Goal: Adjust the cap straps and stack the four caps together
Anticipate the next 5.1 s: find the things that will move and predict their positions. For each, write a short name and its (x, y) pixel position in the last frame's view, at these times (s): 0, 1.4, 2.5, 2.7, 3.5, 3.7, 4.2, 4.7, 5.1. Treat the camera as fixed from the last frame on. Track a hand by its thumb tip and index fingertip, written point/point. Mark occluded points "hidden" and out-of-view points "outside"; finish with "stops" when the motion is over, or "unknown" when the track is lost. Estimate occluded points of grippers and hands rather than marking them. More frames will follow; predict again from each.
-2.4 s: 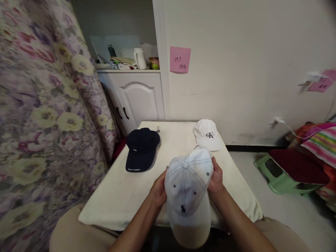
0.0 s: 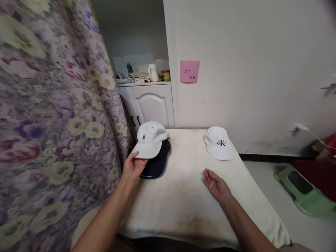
pale blue cap with polo player logo: (151, 139) (152, 154) stops
white cap with CK logo: (219, 143) (219, 143) (219, 143) (219, 143) (216, 139) (209, 145) (193, 173) (194, 178) (195, 177)
left hand: (140, 153)/(140, 142) (143, 173)/(141, 167) (146, 176)/(143, 177) (148, 178)/(146, 179) (151, 177)/(149, 180) (150, 178)/(149, 181) (160, 182)/(159, 182) (174, 174)/(173, 174) (179, 165)/(179, 165)
right hand: (208, 173)/(209, 170) (207, 173)/(207, 171) (220, 165)/(223, 162) (229, 162)/(231, 159) (224, 157)/(223, 152) (218, 166)/(213, 161) (203, 215)/(195, 203) (219, 189)/(212, 184) (213, 178)/(212, 175)

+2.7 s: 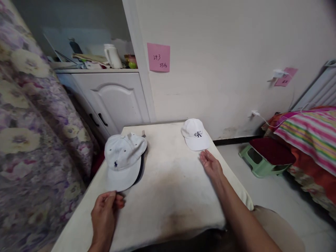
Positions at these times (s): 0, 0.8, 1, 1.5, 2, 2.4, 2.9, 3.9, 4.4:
white cap with CK logo: (196, 134) (192, 134) (186, 140) (172, 175) (173, 179) (175, 177) (179, 182) (200, 221) (201, 204)
left hand: (118, 192)/(115, 194) (121, 190)/(120, 193) (121, 191)/(120, 195) (133, 194)/(134, 193) (151, 178)/(150, 179) (157, 167)/(156, 167) (157, 165)/(160, 168) (179, 195)/(174, 196) (184, 193)/(180, 203)
right hand: (205, 154)/(207, 151) (201, 150)/(200, 145) (196, 160)/(192, 156) (185, 217)/(176, 205) (198, 185)/(192, 181) (193, 174)/(192, 170) (201, 180)/(195, 173) (212, 198)/(206, 192) (207, 186)/(205, 181)

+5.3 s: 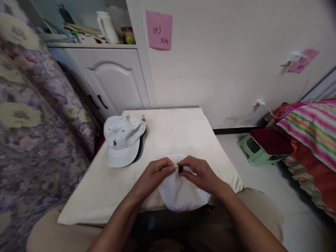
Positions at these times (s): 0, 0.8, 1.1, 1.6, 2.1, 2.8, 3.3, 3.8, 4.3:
left hand: (177, 167)/(173, 174) (175, 175)/(174, 169) (173, 176)/(172, 172) (175, 176)/(174, 176) (176, 175)/(176, 180) (175, 173)/(177, 176) (174, 174)/(172, 179) stops
right hand: (182, 173)/(177, 166) (184, 172)/(183, 166) (183, 174)/(183, 167) (181, 177)/(180, 172) (177, 180)/(181, 172) (184, 175)/(181, 170) (184, 172)/(181, 170) (185, 166)/(178, 174) (182, 170)/(185, 175)

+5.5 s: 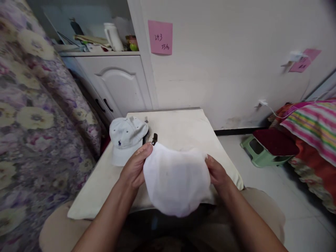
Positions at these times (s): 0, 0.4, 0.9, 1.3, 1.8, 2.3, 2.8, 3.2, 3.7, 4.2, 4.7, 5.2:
white cap with CK logo: (177, 179) (179, 168) (175, 174) (182, 170) (177, 178) (175, 174) (120, 117) (118, 135) (118, 132) (120, 137) (122, 143) (122, 143)
right hand: (204, 160)/(197, 161) (201, 149)/(195, 147) (197, 154)/(192, 153) (197, 149)/(188, 150) (197, 152)/(194, 151) (196, 154)/(194, 152) (189, 159)/(187, 157) (186, 160)/(185, 159) (184, 161)/(184, 160) (184, 162)/(182, 161) (182, 163)/(181, 162) (180, 164)/(180, 163)

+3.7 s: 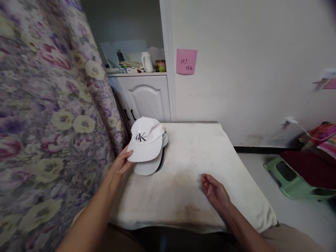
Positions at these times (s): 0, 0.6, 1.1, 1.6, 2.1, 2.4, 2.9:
white cap with CK logo: (146, 140) (146, 145) (146, 150) stops
left hand: (136, 153)/(136, 140) (134, 158)/(135, 147) (137, 165)/(136, 154) (150, 156)/(135, 142) (151, 161)/(132, 152) (153, 170)/(139, 159) (159, 172)/(163, 166)
right hand: (206, 177)/(205, 176) (206, 178)/(204, 177) (204, 179)/(203, 177) (203, 179)/(201, 178) (202, 179)/(200, 178) stops

